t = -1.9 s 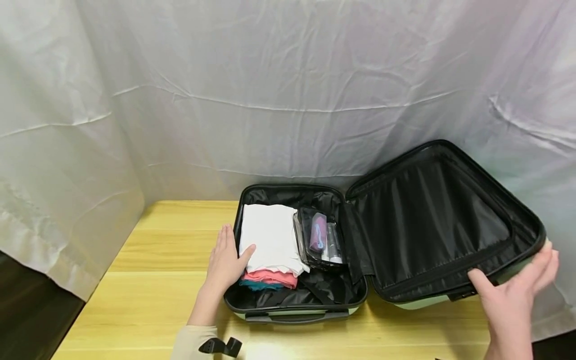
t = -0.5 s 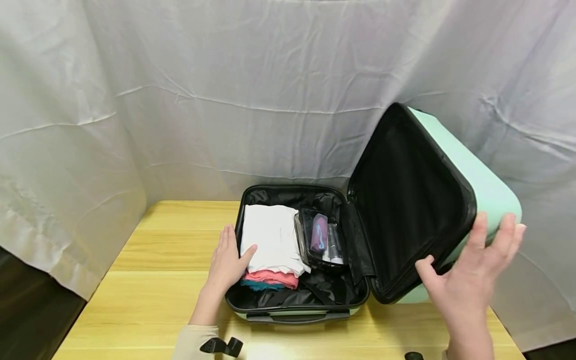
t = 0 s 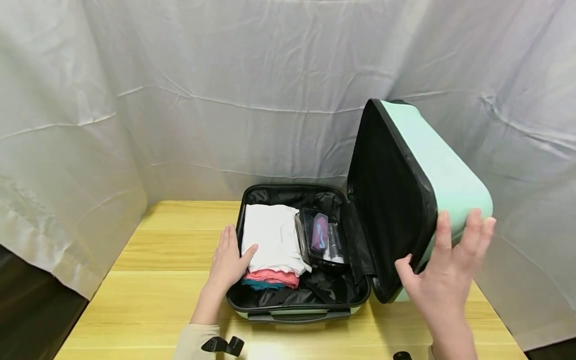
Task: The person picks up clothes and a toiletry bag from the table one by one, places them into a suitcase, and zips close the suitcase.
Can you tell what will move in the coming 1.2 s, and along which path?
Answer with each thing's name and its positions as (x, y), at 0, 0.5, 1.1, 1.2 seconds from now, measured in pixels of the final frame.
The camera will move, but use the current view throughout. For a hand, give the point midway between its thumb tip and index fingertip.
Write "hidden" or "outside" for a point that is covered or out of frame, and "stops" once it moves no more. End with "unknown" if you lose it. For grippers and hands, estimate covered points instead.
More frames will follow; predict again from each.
mint green suitcase lid: (411, 198) (393, 195) (369, 197) hidden
right hand: (427, 235) (394, 241) (368, 249) unknown

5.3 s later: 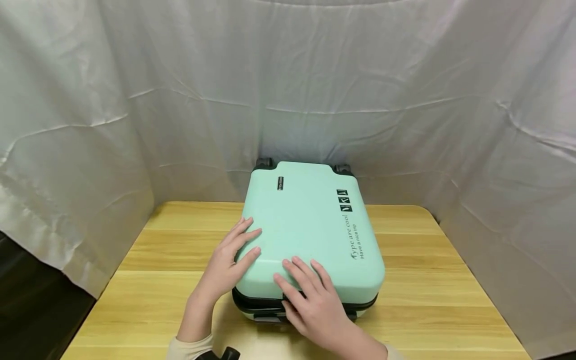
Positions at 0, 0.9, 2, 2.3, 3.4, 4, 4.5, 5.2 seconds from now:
right hand: (281, 288) (357, 250) (380, 258) (378, 263) (375, 265) (380, 268) (385, 274) (388, 296)

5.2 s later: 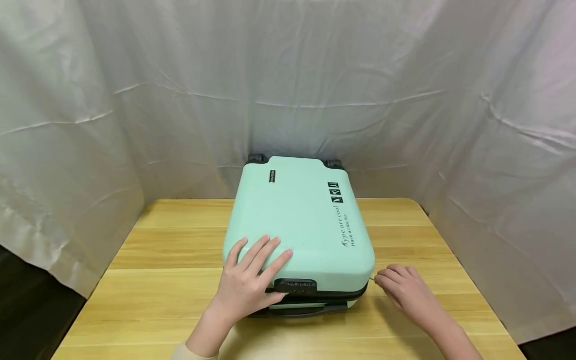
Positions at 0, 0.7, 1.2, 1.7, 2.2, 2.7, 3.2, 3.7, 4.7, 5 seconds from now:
metal zipper pull: (373, 279) (369, 291) (360, 297) (348, 301) (342, 302) (343, 305) (344, 307) (342, 303) (335, 305) (325, 305)
right hand: (378, 284) (376, 297) (365, 306) (352, 308) (344, 309) (344, 313) (344, 307) (344, 308) (336, 310) (327, 311)

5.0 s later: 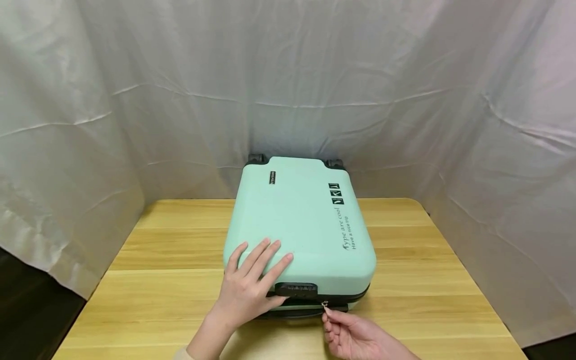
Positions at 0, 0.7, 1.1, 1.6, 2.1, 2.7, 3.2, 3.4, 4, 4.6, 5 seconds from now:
metal zipper pull: (326, 308) (314, 307) (304, 308) (305, 308) (305, 308) (305, 308) (295, 308) (289, 308) (278, 308) stops
left hand: (291, 278) (291, 278) (290, 279) (290, 281) (277, 272) (260, 256) (261, 255) (261, 254) (261, 254) (256, 259) (252, 271)
right hand: (328, 314) (315, 316) (307, 318) (309, 318) (309, 319) (309, 319) (299, 319) (293, 319) (282, 319) (287, 327) (294, 320)

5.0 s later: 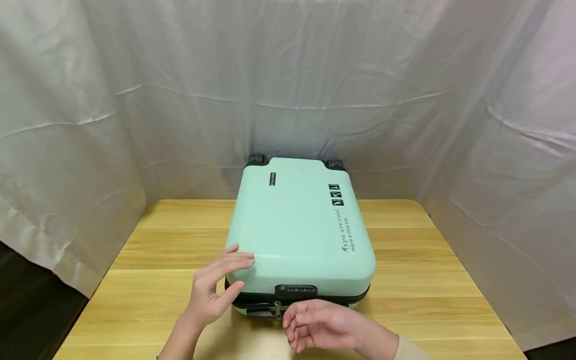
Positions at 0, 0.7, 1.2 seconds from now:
left hand: (250, 272) (269, 324) unknown
right hand: (292, 322) (318, 283) unknown

